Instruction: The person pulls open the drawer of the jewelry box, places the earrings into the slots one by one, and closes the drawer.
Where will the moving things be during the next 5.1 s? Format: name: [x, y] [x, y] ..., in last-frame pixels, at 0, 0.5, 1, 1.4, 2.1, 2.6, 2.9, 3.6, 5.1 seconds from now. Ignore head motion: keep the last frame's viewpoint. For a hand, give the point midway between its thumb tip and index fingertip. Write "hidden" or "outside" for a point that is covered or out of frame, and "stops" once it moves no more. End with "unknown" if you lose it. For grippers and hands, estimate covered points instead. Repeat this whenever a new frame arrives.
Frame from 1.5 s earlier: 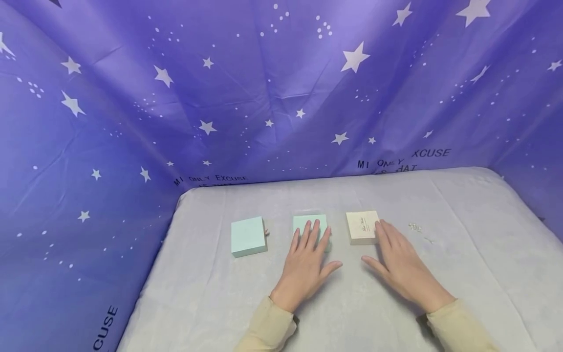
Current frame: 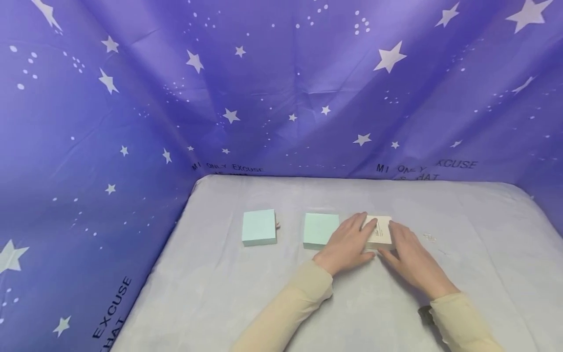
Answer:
cream jewelry box with drawer: [377, 231] [378, 230] [380, 231] [379, 232] [382, 243] [379, 254] [375, 260] [360, 265] [350, 270]
left hand: [383, 237] [383, 233] [389, 233] [387, 234] [389, 246] [385, 256] [380, 263] [366, 270] [354, 274]
right hand: [394, 236] [394, 237] [394, 237] [394, 238] [398, 250] [394, 261] [390, 267] [377, 273] [374, 268]

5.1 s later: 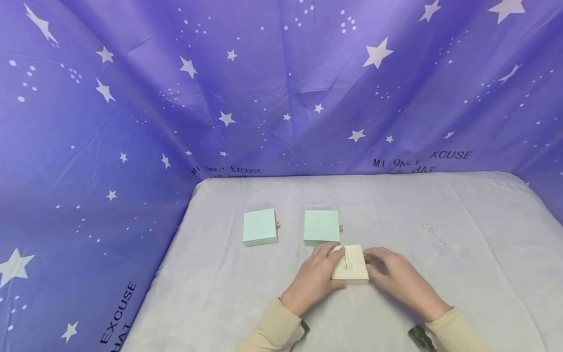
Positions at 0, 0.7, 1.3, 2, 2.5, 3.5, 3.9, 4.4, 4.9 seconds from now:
cream jewelry box with drawer: [349, 265] [350, 264] [350, 264] [350, 264] [352, 264] [358, 264] stops
right hand: [373, 261] [372, 265] [373, 267] [375, 267] [381, 268] [396, 266] [402, 265] [407, 264] [425, 241]

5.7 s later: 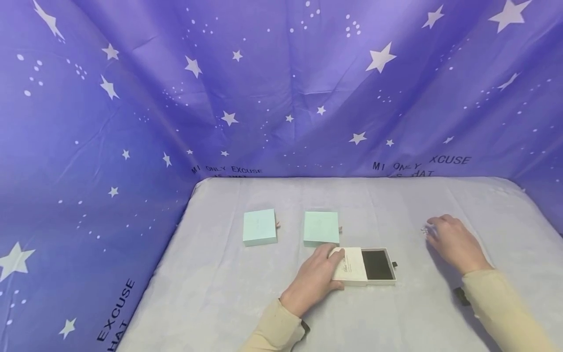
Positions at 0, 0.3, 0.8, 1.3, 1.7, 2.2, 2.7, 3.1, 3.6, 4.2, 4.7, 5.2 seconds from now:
right hand: [437, 231] [438, 235] [430, 232] [431, 232] [431, 233] [429, 229] [431, 221] [429, 223] [428, 227] [419, 230] [405, 239] [395, 255]

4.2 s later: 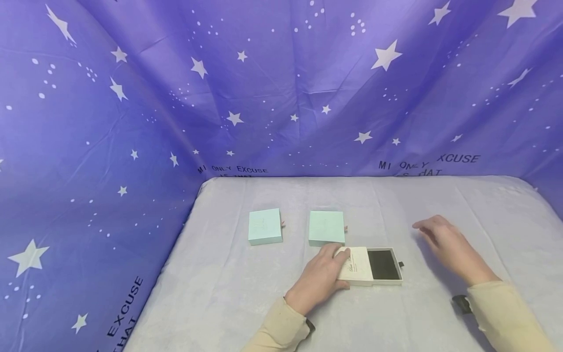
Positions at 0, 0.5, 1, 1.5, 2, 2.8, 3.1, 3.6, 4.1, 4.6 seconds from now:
small silver earring: hidden [408, 240] hidden hidden hidden hidden hidden hidden hidden [385, 270]
right hand: [426, 230] [411, 238] [401, 255] [395, 265] [392, 270] [389, 274] [387, 275] [391, 274] [392, 275] [397, 263]

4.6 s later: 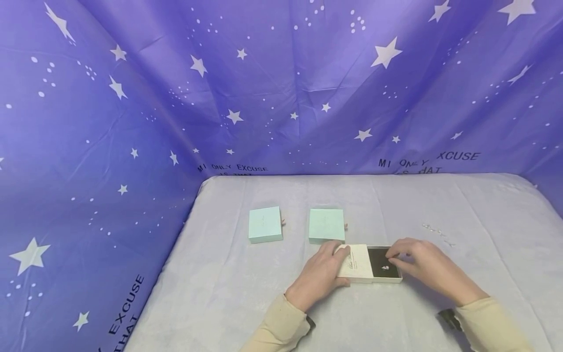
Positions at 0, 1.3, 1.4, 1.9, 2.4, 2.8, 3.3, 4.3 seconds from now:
right hand: [397, 260] [433, 229] [435, 229] [437, 231] [433, 227] [435, 228] [434, 227] [437, 224]

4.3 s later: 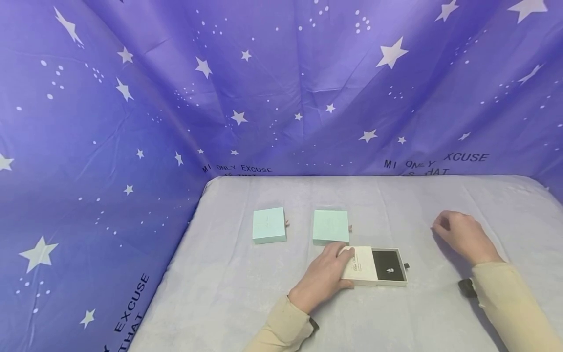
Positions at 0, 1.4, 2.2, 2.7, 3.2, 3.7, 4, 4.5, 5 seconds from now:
small silver earring: hidden [432, 234] [420, 235] [415, 243] [396, 253] [388, 263] [384, 266] [381, 270] hidden
right hand: [444, 226] [442, 231] [429, 236] [425, 244] [404, 254] [396, 265] [393, 269] [389, 273] [386, 274]

